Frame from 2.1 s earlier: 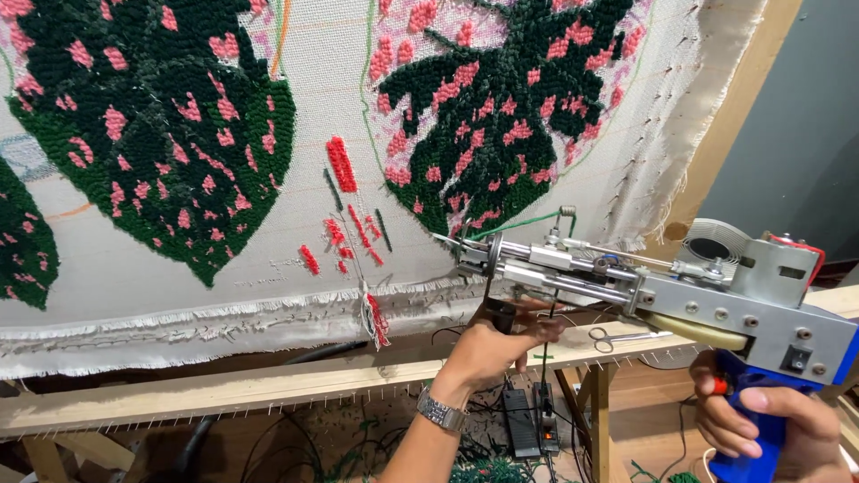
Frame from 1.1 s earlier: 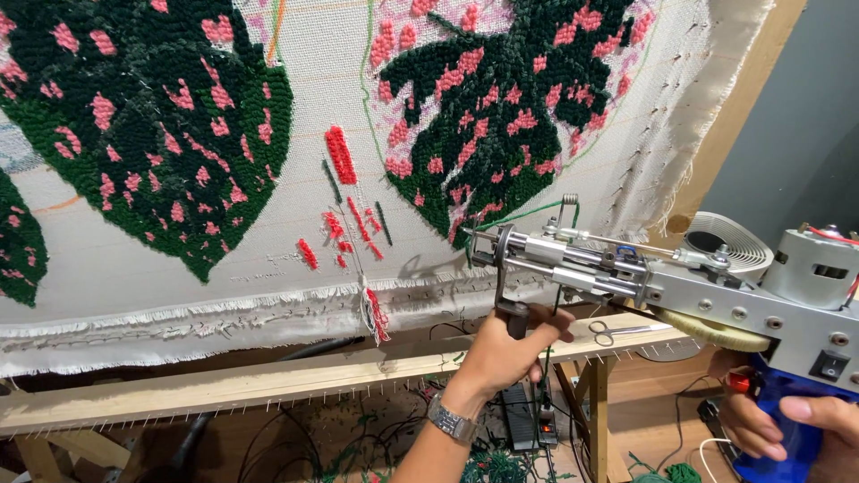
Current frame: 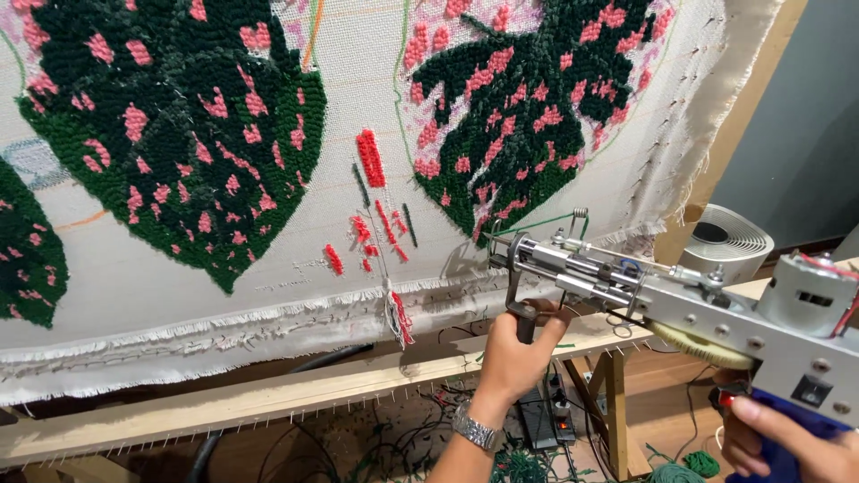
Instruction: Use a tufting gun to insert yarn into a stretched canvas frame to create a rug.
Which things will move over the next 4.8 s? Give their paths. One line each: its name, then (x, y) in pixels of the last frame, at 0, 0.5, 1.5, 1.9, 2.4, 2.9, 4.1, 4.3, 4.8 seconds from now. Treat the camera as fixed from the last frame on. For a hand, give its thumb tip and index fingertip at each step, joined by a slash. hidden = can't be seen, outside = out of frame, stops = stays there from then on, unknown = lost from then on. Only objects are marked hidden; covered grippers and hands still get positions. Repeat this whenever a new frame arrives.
silver and blue tufting gun: (698, 315) (669, 323) (638, 315) (615, 325) (607, 321) (616, 321) (706, 319) (723, 325) (734, 312)
left hand: (561, 320)/(558, 315) (548, 325)/(539, 319) (527, 314)/(533, 310) (518, 304)/(521, 294) (498, 295)/(500, 304) (501, 287)/(504, 301) (564, 323)/(577, 309) (568, 323)/(582, 318) (519, 295)/(514, 289)
right hand: (743, 407)/(734, 394) (705, 415)/(698, 394) (670, 406)/(673, 388) (634, 422)/(645, 394) (621, 410)/(628, 389) (628, 408)/(631, 386) (763, 446)/(730, 406) (778, 441)/(731, 396) (791, 426)/(731, 379)

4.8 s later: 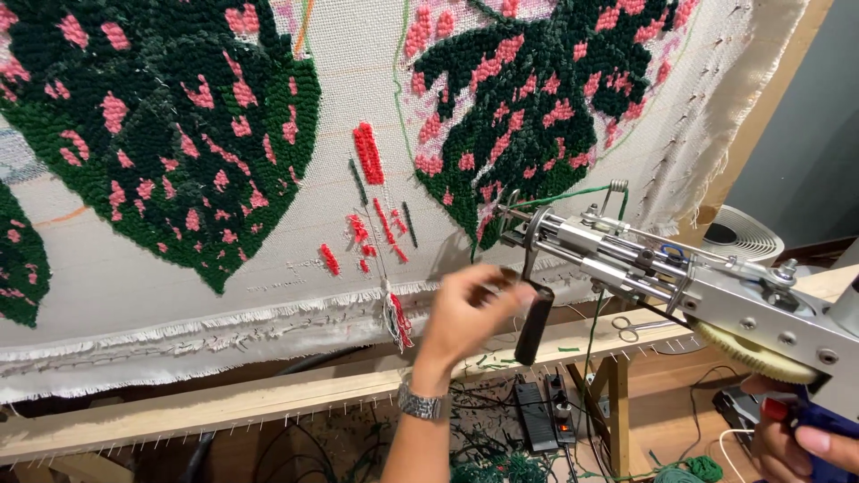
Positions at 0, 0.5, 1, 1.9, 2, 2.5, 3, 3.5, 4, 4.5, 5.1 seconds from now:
silver and blue tufting gun: (752, 315) (733, 317) (725, 307) (734, 291) (736, 289) (716, 299) (698, 291) (687, 288) (686, 290) (660, 298) (638, 295)
left hand: (527, 297)/(521, 289) (493, 272)/(496, 267) (570, 318)/(562, 282) (569, 309)/(585, 303) (574, 308)/(588, 304) (569, 317)/(584, 315) (559, 314)/(574, 314) (563, 299)/(568, 309) (566, 301)/(569, 312) (540, 287)/(545, 296) (521, 284)/(528, 290)
right hand: (812, 437)/(747, 385) (798, 431)/(737, 386) (797, 409)/(728, 376) (794, 377)/(733, 359) (799, 376)/(731, 352) (831, 397)/(762, 363) (779, 401)/(725, 365) (773, 397)/(724, 359) (771, 402)/(727, 373) (710, 416)/(696, 385) (681, 412)/(660, 378)

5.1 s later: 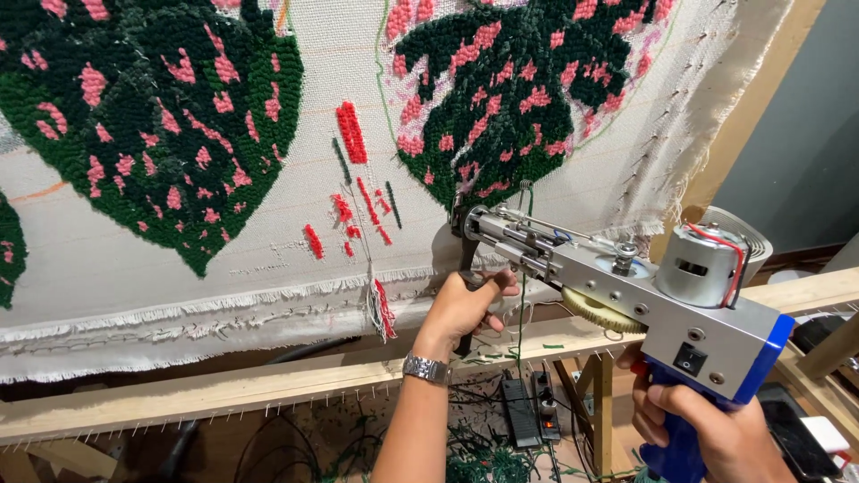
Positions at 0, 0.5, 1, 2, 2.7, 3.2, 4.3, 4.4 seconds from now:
silver and blue tufting gun: (615, 284) (626, 279) (630, 280) (735, 284) (771, 276) (781, 286) (757, 285) (757, 286)
left hand: (503, 275)/(511, 281) (506, 261)/(510, 271) (508, 260)/(512, 271) (592, 304)/(611, 302) (605, 309)/(603, 315) (602, 324)/(597, 331) (602, 314)/(613, 324) (598, 320)/(608, 328)
right hand: (653, 396)/(635, 365) (666, 389)/(645, 363) (670, 391)/(648, 363) (783, 361)/(744, 365) (818, 351)/(750, 345) (813, 369)/(742, 345) (809, 378)/(737, 349) (807, 377)/(745, 358)

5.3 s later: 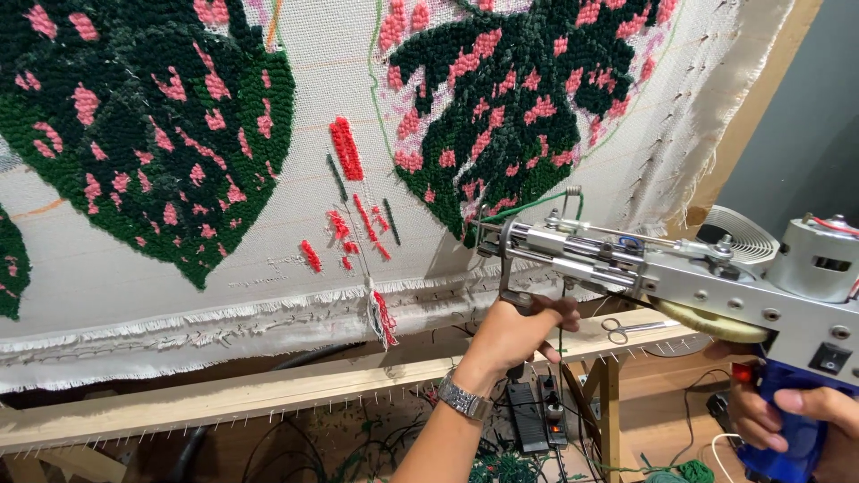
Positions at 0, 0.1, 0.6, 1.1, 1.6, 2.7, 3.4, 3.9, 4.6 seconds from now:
silver and blue tufting gun: (706, 288) (696, 286) (774, 277) (754, 281) (749, 286) (701, 291) (673, 283) (639, 289) (625, 291)
left hand: (562, 310)/(575, 308) (561, 297)/(570, 298) (481, 237)/(462, 235) (426, 225)/(425, 223) (464, 236)/(452, 231) (565, 313)/(567, 291) (555, 312)/(559, 297) (539, 302)/(536, 292) (504, 287)/(513, 292)
right hand: (787, 395)/(731, 367) (779, 395)/(735, 380) (835, 386)/(761, 353) (831, 402)/(749, 351) (827, 403)/(745, 353) (792, 404)/(724, 368) (764, 397)/(719, 367) (700, 407)/(673, 370) (674, 396)/(660, 369)

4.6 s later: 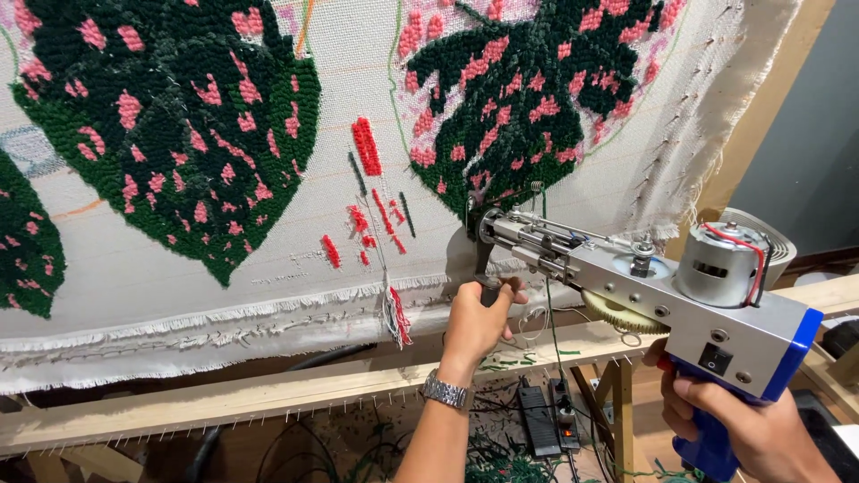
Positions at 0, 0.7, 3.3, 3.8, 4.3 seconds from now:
silver and blue tufting gun: (631, 287) (647, 272) hidden hidden (770, 271)
left hand: (513, 284)/(521, 289) (517, 265)/(527, 271) (478, 231)/(471, 232) (492, 222)/(477, 213) (488, 219)/(476, 213)
right hand: (681, 388)/(667, 363) (701, 375)/(683, 348) unknown

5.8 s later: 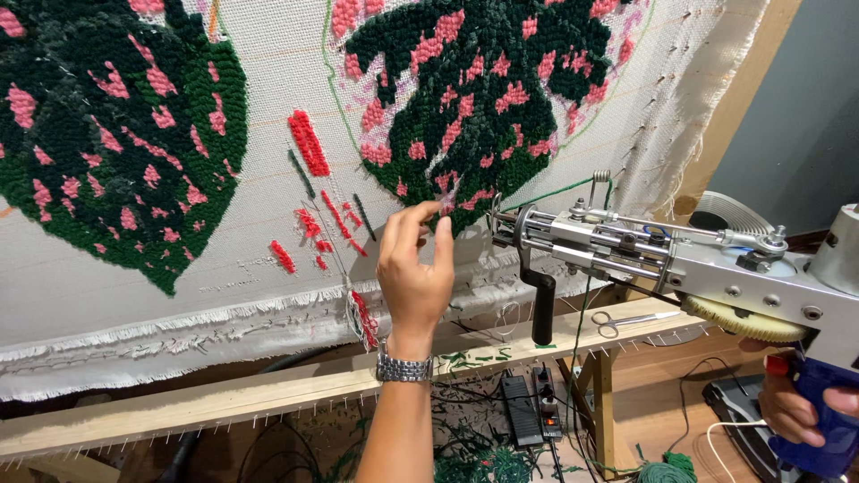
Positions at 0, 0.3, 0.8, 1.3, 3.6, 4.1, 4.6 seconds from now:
silver and blue tufting gun: (737, 283) (730, 286) (724, 287) (733, 277) hidden hidden (766, 291)
left hand: (439, 218)/(434, 206) (446, 225)/(441, 210) (419, 217)/(420, 218) (494, 265)/(493, 267) (491, 262)/(480, 250) (469, 260)/(463, 262) (532, 327)/(524, 317)
right hand: (818, 370)/(742, 352) (825, 392)/(741, 350) (813, 385)/(733, 354) (803, 357)/(733, 351) unknown

